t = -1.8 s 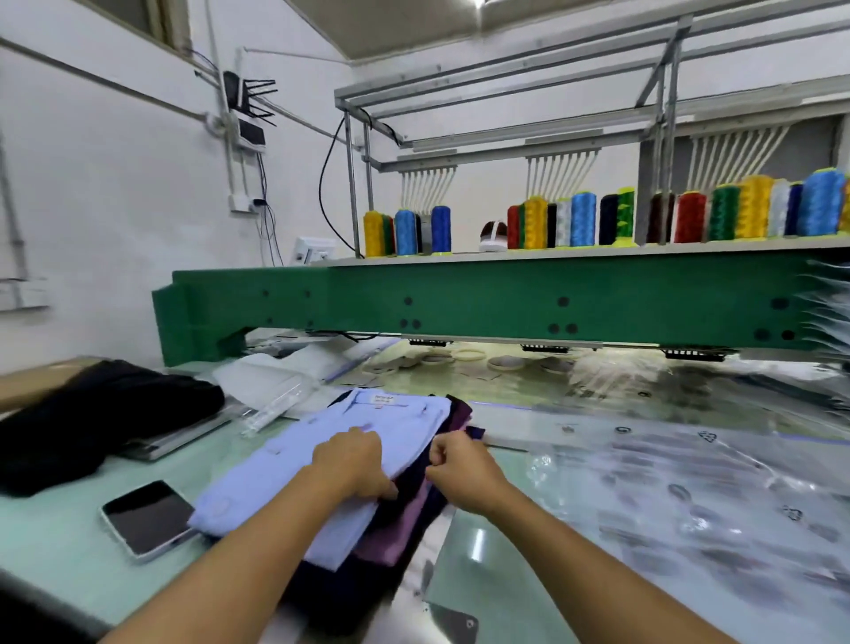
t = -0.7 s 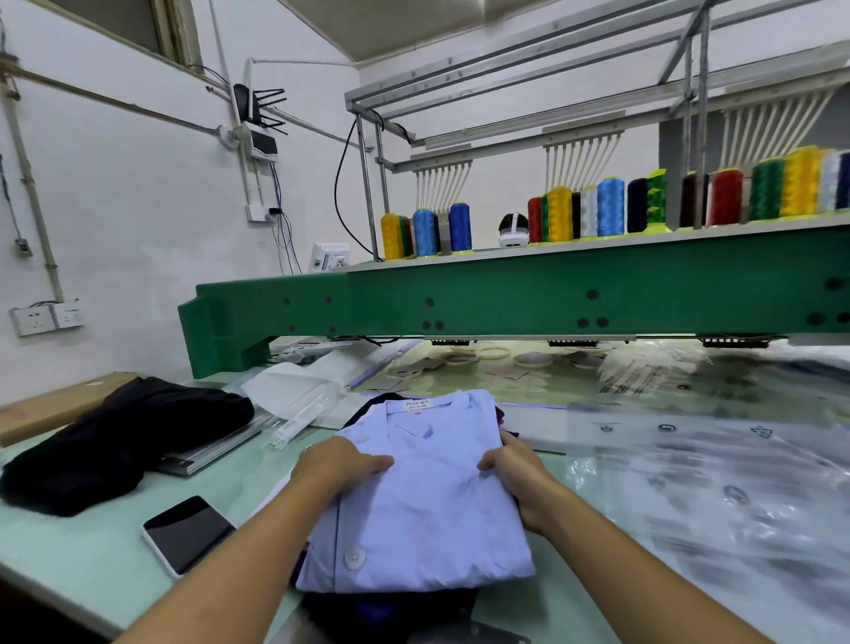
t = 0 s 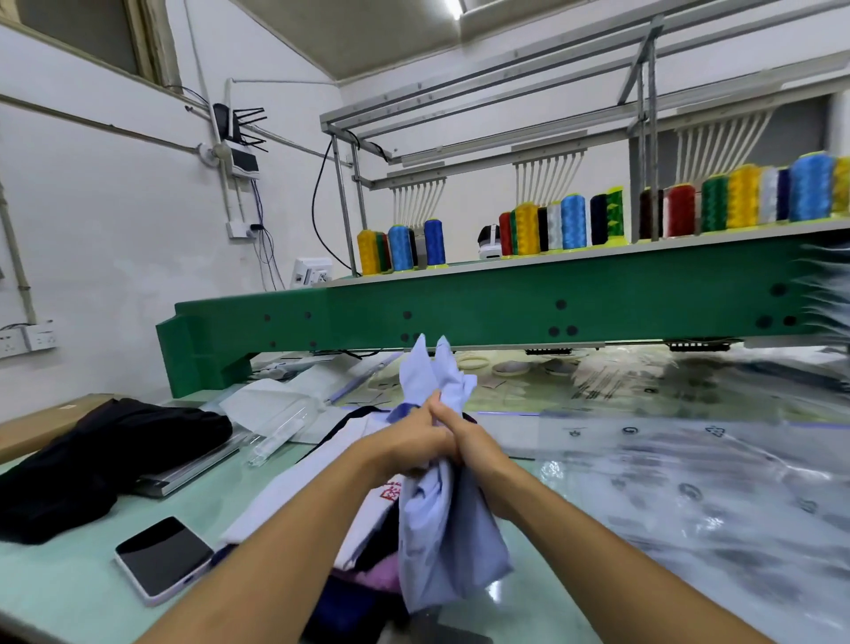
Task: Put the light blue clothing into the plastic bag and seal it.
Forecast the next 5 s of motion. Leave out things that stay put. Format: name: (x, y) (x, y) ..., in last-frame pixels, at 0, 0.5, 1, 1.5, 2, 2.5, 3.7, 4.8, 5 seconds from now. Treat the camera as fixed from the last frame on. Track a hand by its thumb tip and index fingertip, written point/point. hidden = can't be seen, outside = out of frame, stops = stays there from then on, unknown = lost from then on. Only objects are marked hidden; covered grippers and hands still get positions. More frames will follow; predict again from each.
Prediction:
light blue buttoned shirt: (445, 489) (618, 446) (763, 466) (792, 479) (809, 448) (793, 453) (829, 508) (840, 502) (839, 507)
clear plastic zip bag: (704, 524) (704, 524) (704, 524) (704, 524) (726, 538) (730, 520) (722, 530) (708, 503) (710, 507)
left hand: (459, 453)/(477, 411) (572, 423)/(611, 400) (676, 419)/(660, 351) (667, 503)/(631, 421) (617, 471)/(596, 474) (596, 431)/(610, 441) (619, 463)/(614, 430) (642, 407)/(658, 376) (617, 446)/(639, 400)
right hand: (428, 406)/(416, 428) (610, 435)/(600, 420) (761, 459)/(760, 447) (801, 464)/(786, 455) (823, 444)/(803, 435) outside outside/(849, 480) (835, 454)/(826, 471) (833, 455)/(834, 461)

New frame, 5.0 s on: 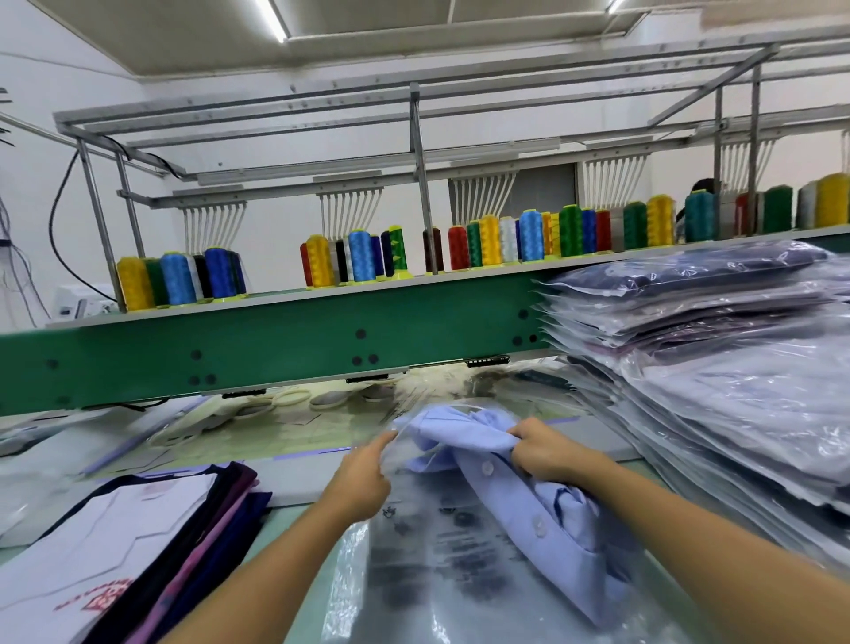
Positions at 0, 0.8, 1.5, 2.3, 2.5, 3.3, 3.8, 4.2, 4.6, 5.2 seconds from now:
light blue buttoned shirt: (525, 498) (472, 473) (444, 480) (444, 488) (449, 487) (436, 494) (433, 509) (443, 508) (451, 513) (455, 522)
clear plastic zip bag: (452, 518) (431, 427) (442, 472) (447, 489) (451, 489) (439, 497) (436, 518) (446, 507) (453, 508) (454, 517)
left hand: (374, 477)/(398, 427) (399, 466)/(393, 391) (401, 543)/(404, 455) (405, 571)/(419, 518) (407, 554)/(405, 533) (344, 561)/(350, 552) (331, 585)/(317, 611) (384, 472)/(374, 462) (423, 445)/(422, 422) (400, 451)/(366, 441)
right hand: (524, 454)/(519, 461) (473, 427)/(467, 436) (429, 414)/(447, 417) (478, 540)/(484, 500) (522, 557)/(518, 562) (564, 541)/(554, 536) (542, 572)/(568, 574) (482, 474)/(480, 452) (427, 444)/(428, 421) (461, 437)/(483, 423)

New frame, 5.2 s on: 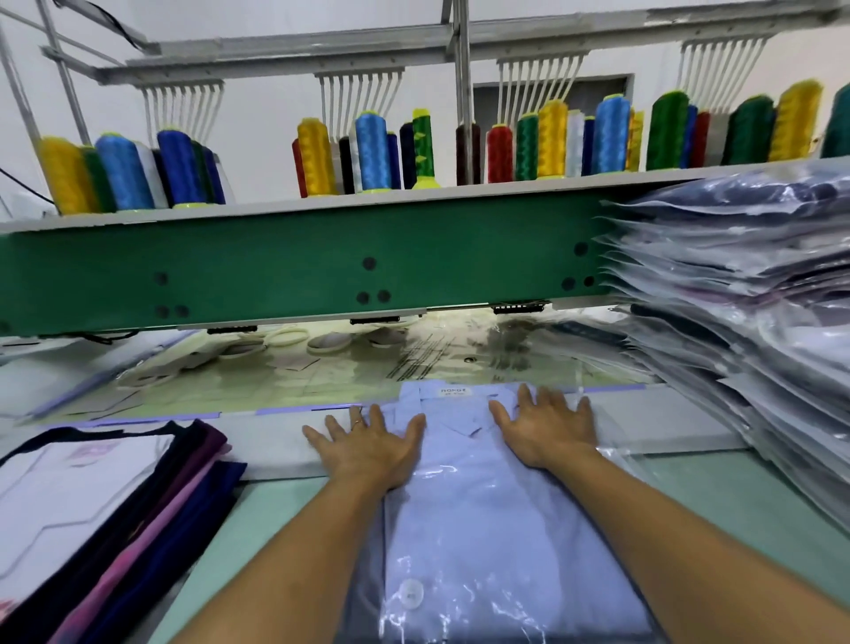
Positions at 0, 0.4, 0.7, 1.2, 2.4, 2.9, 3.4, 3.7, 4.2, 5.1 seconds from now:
light blue buttoned shirt: (485, 511) (464, 495) (455, 502) (471, 516) (517, 553) (521, 566) (522, 555) (501, 539) (465, 513) (446, 504)
clear plastic zip bag: (489, 511) (472, 500) (465, 510) (476, 527) (525, 563) (528, 576) (530, 565) (501, 547) (458, 518) (437, 507)
left hand: (418, 417)/(372, 399) (432, 477)/(406, 436) (425, 555)/(385, 494) (360, 562)/(311, 528) (401, 560)/(393, 531) (422, 567)/(421, 572) (409, 548)/(413, 582) (301, 503)/(327, 527) (208, 512)/(242, 526) (202, 535)/(236, 531)
right hand: (499, 403)/(525, 385) (468, 461)/(463, 415) (467, 571)/(455, 505) (586, 534)/(594, 501) (411, 608)/(422, 611) (420, 600)/(437, 609) (427, 603)/(452, 619) (454, 592)/(480, 614) (536, 551)/(558, 569) (595, 541)/(628, 561)

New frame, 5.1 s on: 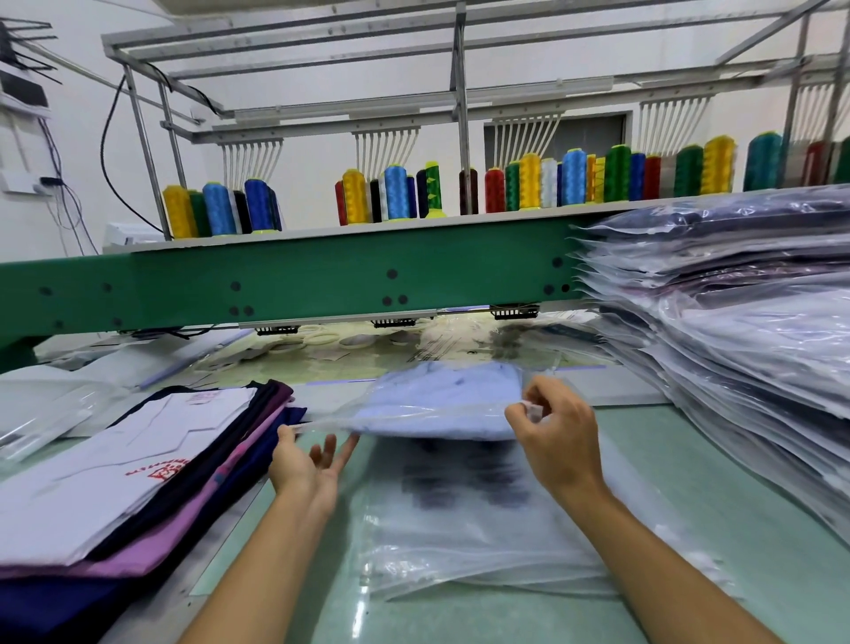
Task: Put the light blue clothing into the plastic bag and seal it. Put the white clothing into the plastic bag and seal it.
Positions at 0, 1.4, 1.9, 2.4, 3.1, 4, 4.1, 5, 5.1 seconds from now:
light blue buttoned shirt: (441, 402) (502, 327) (541, 303) (784, 299) outside outside outside (767, 313) (767, 313)
clear plastic zip bag: (436, 404) (504, 309) (545, 283) (805, 280) outside outside outside (763, 305) (763, 305)
clear plastic zip bag: (494, 502) (494, 502) (494, 502) (494, 502) (494, 502) (494, 502) (494, 502) (539, 448) (496, 467)
left hand: (296, 425)/(313, 429) (412, 319)/(420, 302) (433, 291)/(440, 289) (625, 244)/(664, 251) (774, 299)/(765, 247) outside/(809, 311) outside/(809, 313) (520, 368)/(516, 356) (493, 421)/(481, 404)
right hand: (521, 410)/(536, 417) (559, 346)/(584, 356) (653, 265)/(655, 247) outside outside outside outside (537, 353)/(537, 357) (498, 400)/(497, 403)

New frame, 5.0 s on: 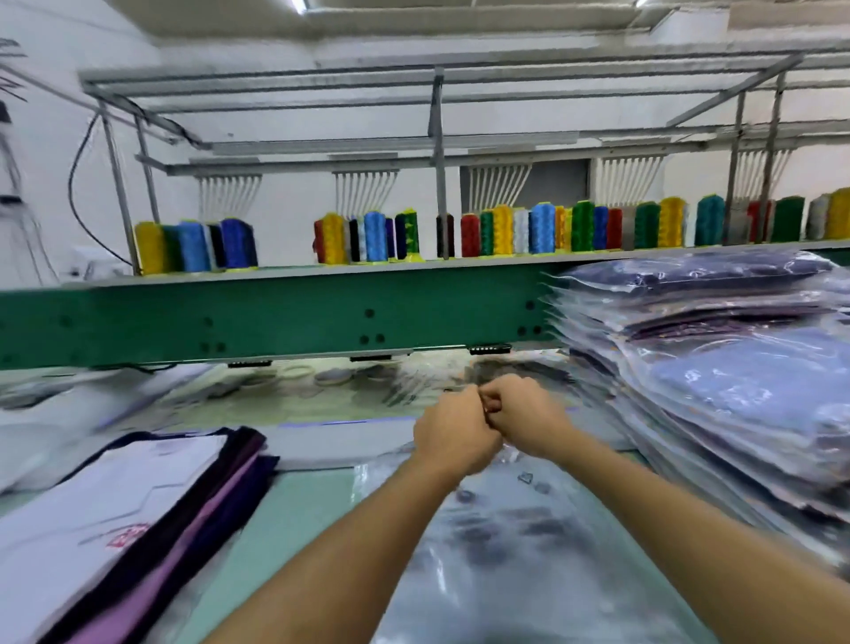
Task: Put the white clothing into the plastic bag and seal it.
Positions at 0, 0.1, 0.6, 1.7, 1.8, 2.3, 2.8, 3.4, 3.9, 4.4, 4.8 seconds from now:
clear plastic zip bag: (505, 544) (470, 550) (438, 514) (431, 495) (432, 495) (409, 498) (425, 490) (409, 479) (429, 472) (443, 471) (442, 478)
left hand: (488, 429)/(485, 416) (463, 481)/(451, 461) (437, 524)/(388, 489) (428, 491)/(411, 504) (429, 494)/(411, 511) (419, 505)/(366, 458) (447, 534)/(419, 479) (477, 508)/(469, 504) (411, 486)/(396, 484) (341, 483)/(336, 491) (374, 501)/(356, 508)
right hand: (505, 411)/(505, 417) (468, 458)/(466, 463) (476, 505)/(479, 501) (489, 470)/(500, 474) (488, 474)/(501, 476) (490, 498)/(493, 473) (535, 485)/(534, 473) (478, 488)/(481, 483) (518, 466)/(530, 464) (550, 461)/(563, 463) (528, 461)/(533, 462)

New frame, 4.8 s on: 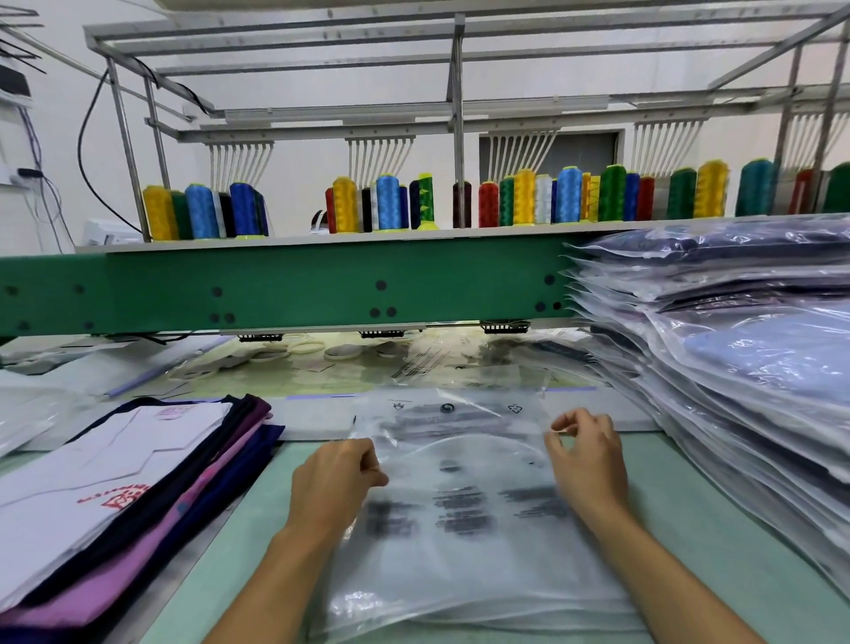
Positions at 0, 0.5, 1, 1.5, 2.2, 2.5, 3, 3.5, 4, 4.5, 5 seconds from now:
clear plastic zip bag: (458, 445) (448, 445) (455, 443) (454, 469) (442, 476) (407, 472) stops
white shirt with red logo: (96, 485) (96, 485) (96, 485) (96, 485) (96, 485) (96, 485) (78, 479) (104, 476) (108, 456) (153, 479) (153, 493)
left hand: (386, 471)/(366, 476) (390, 436)/(388, 439) (354, 461)/(398, 405) (388, 484)/(409, 447) (460, 508)/(430, 490) (255, 450)/(261, 428) (80, 514)/(78, 493) (71, 474)/(42, 482) (56, 482)/(41, 465) (42, 479)/outside (82, 480)/(76, 478)
right hand: (551, 437)/(557, 437) (509, 464)/(476, 441) (554, 462)/(514, 404) (514, 465)/(498, 418) (465, 458)/(465, 458) (332, 441)/(322, 438) (150, 477)/(140, 469) (138, 476)/(145, 458) (106, 432)/(118, 449) (174, 456)/(190, 432) (167, 466)/(148, 438)

